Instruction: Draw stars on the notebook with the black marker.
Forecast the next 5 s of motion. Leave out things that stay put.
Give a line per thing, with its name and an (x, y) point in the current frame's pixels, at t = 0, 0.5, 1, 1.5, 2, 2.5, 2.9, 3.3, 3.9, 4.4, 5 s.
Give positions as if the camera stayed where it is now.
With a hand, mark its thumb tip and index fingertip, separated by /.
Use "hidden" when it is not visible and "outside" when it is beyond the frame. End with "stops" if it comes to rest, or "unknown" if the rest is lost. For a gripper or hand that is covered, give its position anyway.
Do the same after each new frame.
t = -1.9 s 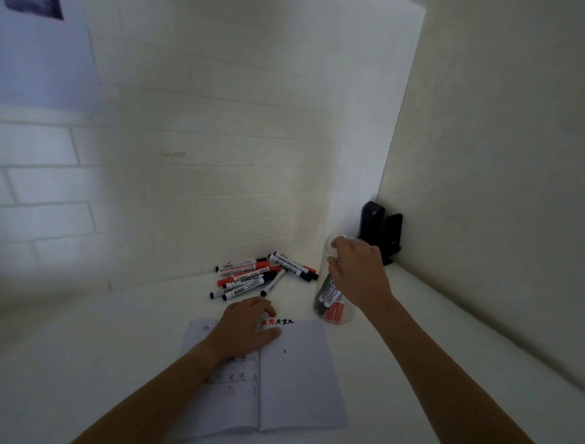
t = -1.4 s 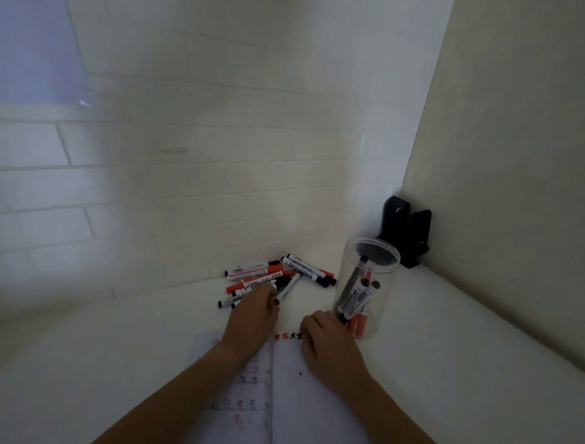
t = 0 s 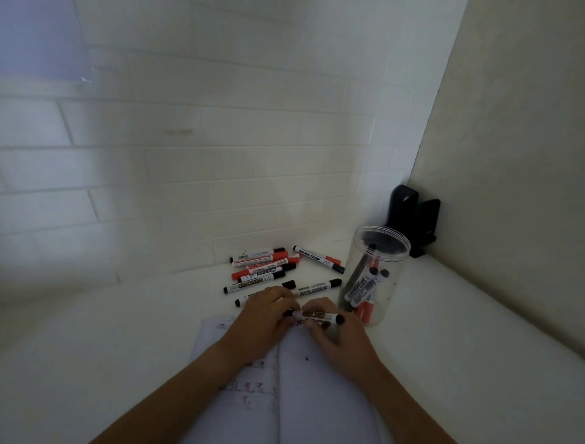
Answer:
black whiteboard marker: (315, 317) (308, 291) (313, 318) (314, 322) (334, 301) (349, 316) (354, 306) stops
left hand: (294, 316)/(297, 307) (273, 297)/(276, 292) (297, 312)/(294, 316) (292, 309)/(290, 317) (296, 327)/(300, 309) (303, 343)/(300, 307) stops
right hand: (307, 317)/(303, 310) (320, 307)/(328, 300) (300, 321)/(302, 318) (302, 321)/(309, 324) (329, 309)/(313, 294) (326, 301)/(320, 312) (327, 306)/(333, 319) stops

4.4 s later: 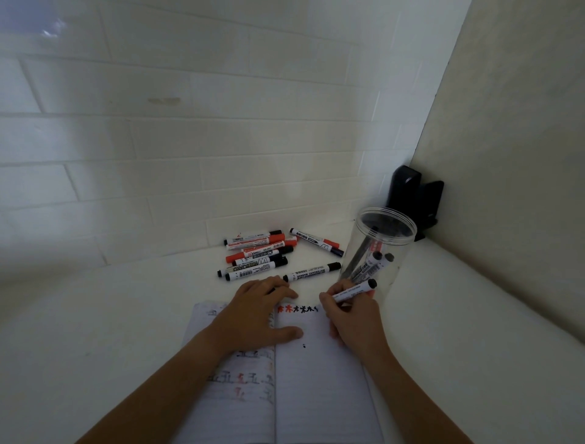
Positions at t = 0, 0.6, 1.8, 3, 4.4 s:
black whiteboard marker: (350, 292) (352, 293) (337, 302) (301, 306) (336, 258)
left hand: (301, 329)/(298, 293) (301, 328)/(298, 292) (271, 295)/(285, 289) (290, 301)/(297, 298) (300, 318)/(296, 288)
right hand: (325, 294)/(330, 304) (327, 294)/(332, 305) (318, 294)/(317, 298) (301, 307)/(300, 308) (346, 251)/(347, 254)

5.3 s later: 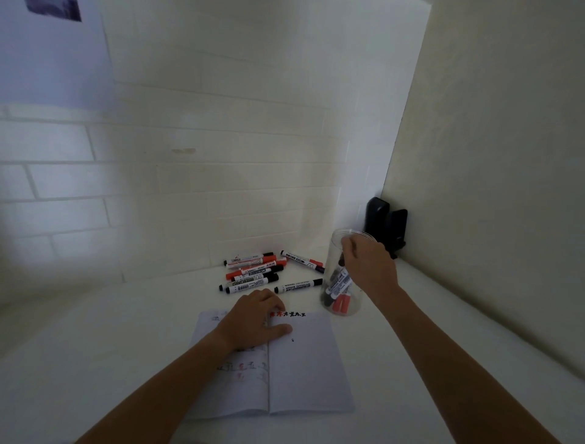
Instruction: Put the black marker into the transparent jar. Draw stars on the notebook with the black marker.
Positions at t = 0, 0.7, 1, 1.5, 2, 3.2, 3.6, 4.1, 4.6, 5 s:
black whiteboard marker: (300, 286) (295, 285) (290, 274) (294, 291) (293, 306) (314, 304) (316, 302) (331, 294) stops
left hand: (292, 325)/(286, 308) (290, 320)/(283, 307) (282, 306)/(278, 303) (272, 294)/(272, 291) (283, 303)/(281, 303) (288, 324)/(292, 304) (288, 323)/(291, 304) (291, 328)/(291, 303) stops
right hand: (349, 238)/(353, 257) (303, 295)/(293, 280) (288, 277)/(289, 271) (305, 291)/(304, 293) (284, 312)/(287, 310) (314, 308)/(312, 293) (315, 303)/(313, 292) (317, 297)/(312, 298) (318, 301)/(319, 307) (315, 303)/(317, 310)

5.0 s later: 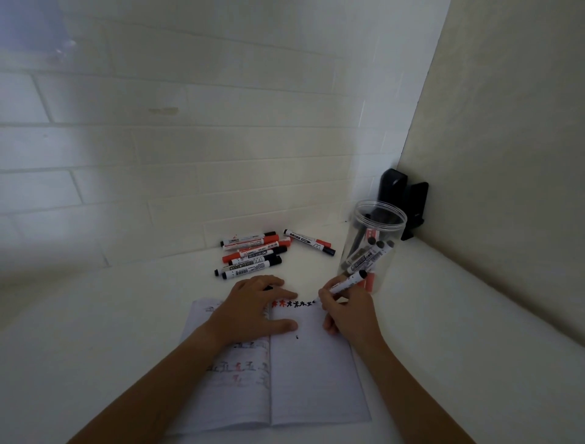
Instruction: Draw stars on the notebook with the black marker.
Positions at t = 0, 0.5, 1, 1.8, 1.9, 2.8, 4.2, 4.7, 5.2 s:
black whiteboard marker: (345, 285) (346, 285) (348, 284) (345, 285) (349, 284) (322, 292) (289, 305) (324, 259) (390, 200)
left hand: (295, 321)/(296, 291) (296, 321)/(296, 291) (296, 320)/(297, 292) (296, 321)/(295, 291) (289, 306)/(293, 289) (263, 286)/(282, 273) (287, 302)/(283, 301) (291, 305)/(281, 268) (292, 309)/(291, 293)
right hand: (324, 291)/(325, 299) (326, 293)/(328, 299) (328, 295)/(329, 302) (326, 294)/(328, 302) (327, 291)/(328, 301) (311, 286)/(301, 285) (288, 310)/(296, 308) (326, 262)/(332, 263) (389, 187)/(401, 194)

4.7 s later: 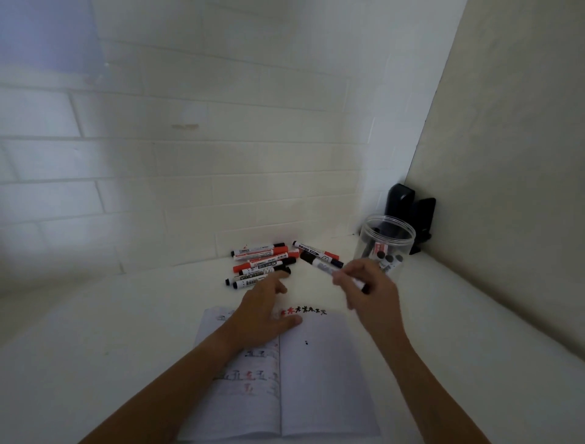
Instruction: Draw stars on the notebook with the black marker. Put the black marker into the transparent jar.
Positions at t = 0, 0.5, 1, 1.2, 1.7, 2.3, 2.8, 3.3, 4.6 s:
black whiteboard marker: (335, 272) (400, 215) (379, 253) hidden hidden hidden hidden hidden hidden
black whiteboard marker: (259, 279) (259, 279) (259, 279) (259, 279) (273, 279) (326, 314) (324, 309) (326, 314) (362, 305)
left hand: (301, 316)/(291, 280) (302, 320)/(300, 304) (293, 307)/(293, 304) (272, 296)/(279, 293) (268, 287)/(272, 278) (305, 318)/(309, 313) (309, 307)/(299, 314) (298, 297)/(290, 307) (310, 329)/(304, 293)
right hand: (336, 274)/(343, 275) (399, 203)/(410, 210) (376, 241)/(376, 241) (330, 305)/(329, 303) (325, 315)/(315, 305) (320, 311)/(318, 308) (306, 316)/(307, 310) (315, 312)/(319, 312) (339, 299)/(340, 303)

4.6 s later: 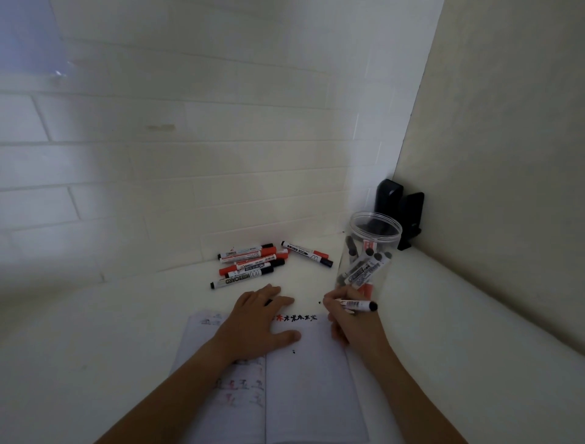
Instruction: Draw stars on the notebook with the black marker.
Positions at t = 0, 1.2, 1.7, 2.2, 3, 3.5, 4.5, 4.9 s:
black whiteboard marker: (350, 305) (352, 301) (354, 301) (350, 303) (352, 306) (328, 307) (309, 314) (301, 319)
left hand: (297, 331)/(292, 295) (298, 332)/(293, 295) (298, 331)/(293, 295) (298, 332)/(292, 294) (277, 304)/(282, 303) (285, 303)/(294, 302) (297, 313)/(296, 315) (298, 323)/(302, 310)
right hand: (327, 299)/(328, 303) (331, 306)/(335, 312) (333, 308)/(337, 314) (329, 308)/(333, 315) (327, 300)/(328, 302) (309, 311)/(309, 306) (309, 316)/(312, 313) (306, 319)/(304, 319)

